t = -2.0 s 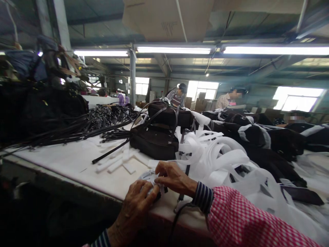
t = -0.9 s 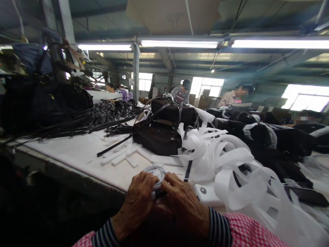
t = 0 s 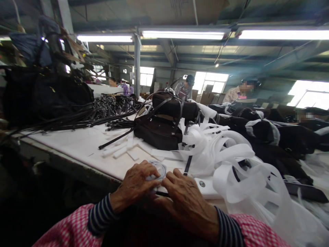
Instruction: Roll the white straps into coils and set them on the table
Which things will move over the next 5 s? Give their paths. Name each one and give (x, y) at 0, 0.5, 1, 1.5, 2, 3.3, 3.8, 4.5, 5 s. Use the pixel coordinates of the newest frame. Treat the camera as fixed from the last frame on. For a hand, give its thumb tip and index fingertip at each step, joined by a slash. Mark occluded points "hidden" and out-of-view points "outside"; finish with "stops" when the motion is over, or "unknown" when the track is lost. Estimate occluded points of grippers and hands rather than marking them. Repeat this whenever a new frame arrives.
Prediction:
coiled white-wrapped strap: (156, 172) (155, 175) (156, 174) (156, 176) (155, 176) (156, 172) (157, 169) (155, 168) (141, 158)
left hand: (159, 181)/(159, 180) (158, 179)/(159, 176) (159, 181)/(159, 177) (159, 184)/(160, 180) (154, 189)/(159, 177) (155, 184)/(156, 184) (154, 177)/(151, 177) (151, 175)/(150, 174) (146, 155)/(143, 161)
right hand: (160, 200)/(162, 190) (153, 204)/(152, 208) (158, 201)/(154, 197) (169, 203)/(159, 200) (164, 182)/(162, 179) (165, 183)/(164, 181) (186, 178)/(186, 180) (171, 188)/(174, 186) (155, 167)/(158, 166)

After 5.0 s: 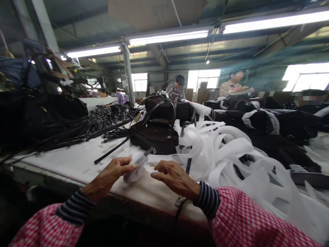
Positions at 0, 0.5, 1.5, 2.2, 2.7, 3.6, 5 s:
coiled white-wrapped strap: (135, 169) (147, 181) (143, 180) (148, 176) (149, 173) (144, 181) (147, 182)
left hand: (140, 165)/(138, 172) (145, 194)/(148, 194) (144, 194)/(149, 189) (146, 183)/(142, 182) (146, 181)/(144, 180) (151, 186)/(149, 188) (144, 173)/(146, 176)
right hand: (151, 176)/(155, 175) (166, 182)/(164, 179) (150, 186)/(149, 190) (163, 191)/(163, 193) (164, 192)/(162, 188) (151, 176)/(151, 177) (149, 176)/(152, 178)

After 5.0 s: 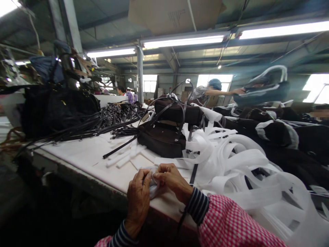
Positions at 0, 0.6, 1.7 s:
right hand: (155, 177)/(158, 179) (158, 177)/(157, 170) (160, 188)/(162, 187)

